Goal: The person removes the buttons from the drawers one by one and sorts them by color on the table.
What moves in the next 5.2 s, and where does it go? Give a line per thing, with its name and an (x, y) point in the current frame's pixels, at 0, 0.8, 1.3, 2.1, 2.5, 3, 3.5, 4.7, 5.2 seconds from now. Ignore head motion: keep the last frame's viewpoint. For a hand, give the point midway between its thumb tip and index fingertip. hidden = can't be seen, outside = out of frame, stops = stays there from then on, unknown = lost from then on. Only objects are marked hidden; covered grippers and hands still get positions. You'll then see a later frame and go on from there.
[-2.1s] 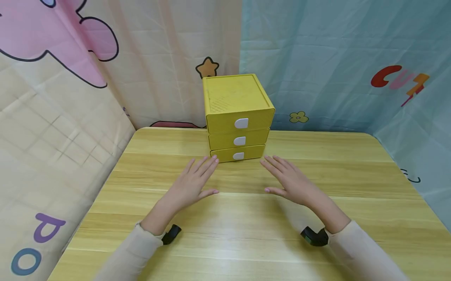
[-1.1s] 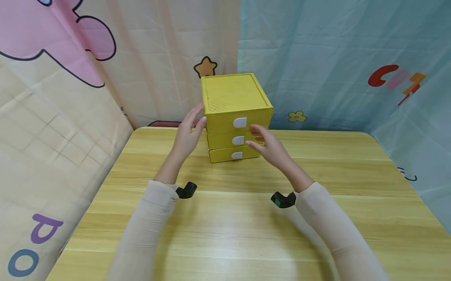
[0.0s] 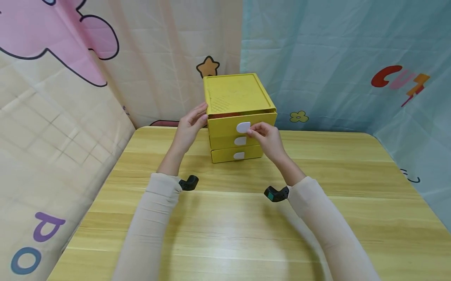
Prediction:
yellow drawer with white handle: (242, 126) (248, 142) (251, 152) (252, 157) stops
green button with white base: hidden (267, 158) (267, 158) (267, 158) (267, 158) (267, 158) (267, 158) (265, 155) (278, 141)
right hand: (247, 132) (256, 154) (260, 171) (262, 185) (262, 186) (271, 185) (272, 154) (260, 156) (278, 140)

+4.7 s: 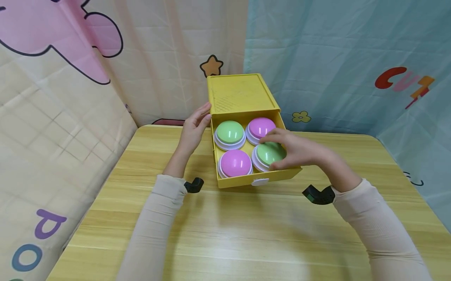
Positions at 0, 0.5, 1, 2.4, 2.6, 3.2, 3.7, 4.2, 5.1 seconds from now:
green button with white base: (269, 155) (284, 142) (328, 159) (317, 195) stops
pink button with white base: (235, 164) (235, 164) (235, 164) (235, 164) (235, 164) (235, 164) (235, 164) (235, 165) (285, 145)
right hand: (263, 157) (282, 141) (323, 158) (318, 179) (314, 168) (257, 154) (238, 161) (233, 165) (286, 146)

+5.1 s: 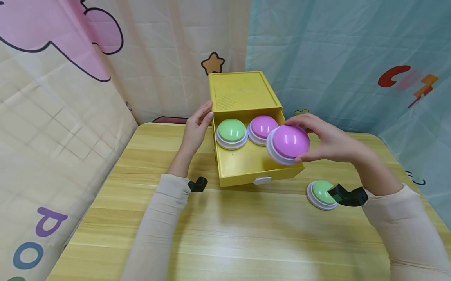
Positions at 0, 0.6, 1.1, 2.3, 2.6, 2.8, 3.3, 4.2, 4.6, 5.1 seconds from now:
pink button with white base: (288, 144) (335, 175) (335, 215) (332, 225) stops
pink button with white base: (263, 129) (263, 129) (263, 129) (263, 129) (263, 129) (263, 129) (263, 129) (264, 133) (263, 135) (272, 134)
right hand: (289, 145) (337, 175) (337, 213) (327, 202) (318, 167) (307, 149) (275, 127) (258, 134) (259, 136) (267, 134)

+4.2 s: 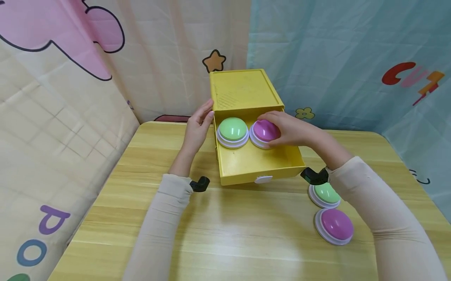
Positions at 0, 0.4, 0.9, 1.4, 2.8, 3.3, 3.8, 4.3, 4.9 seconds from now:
pink button with white base: (265, 132) (265, 134) (273, 133) (313, 143) (371, 225) (369, 228) stops
right hand: (260, 133) (261, 134) (269, 133) (308, 142) (369, 219) (367, 223) (367, 203) (347, 173) (305, 137)

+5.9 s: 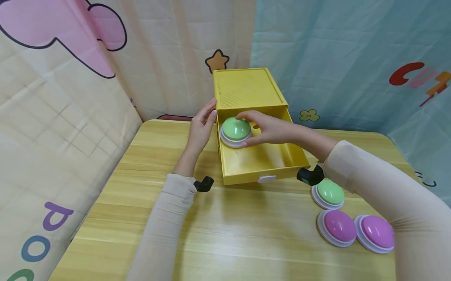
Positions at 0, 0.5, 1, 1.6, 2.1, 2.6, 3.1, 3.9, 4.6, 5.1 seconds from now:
green button with white base: (236, 131) (237, 139) (238, 142) (259, 132) (303, 136) (342, 148) (359, 173) (361, 194) (360, 197) (360, 197)
right hand: (237, 131) (237, 137) (238, 140) (262, 130) (308, 134) (347, 147) (363, 171) (366, 193) (357, 174) (305, 183)

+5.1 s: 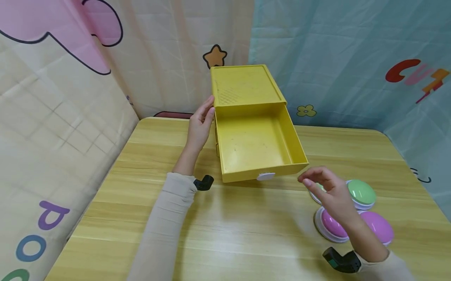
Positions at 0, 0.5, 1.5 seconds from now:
yellow drawer with white handle: (260, 152) (260, 152) (255, 131)
right hand: (304, 180) (271, 182) (263, 142)

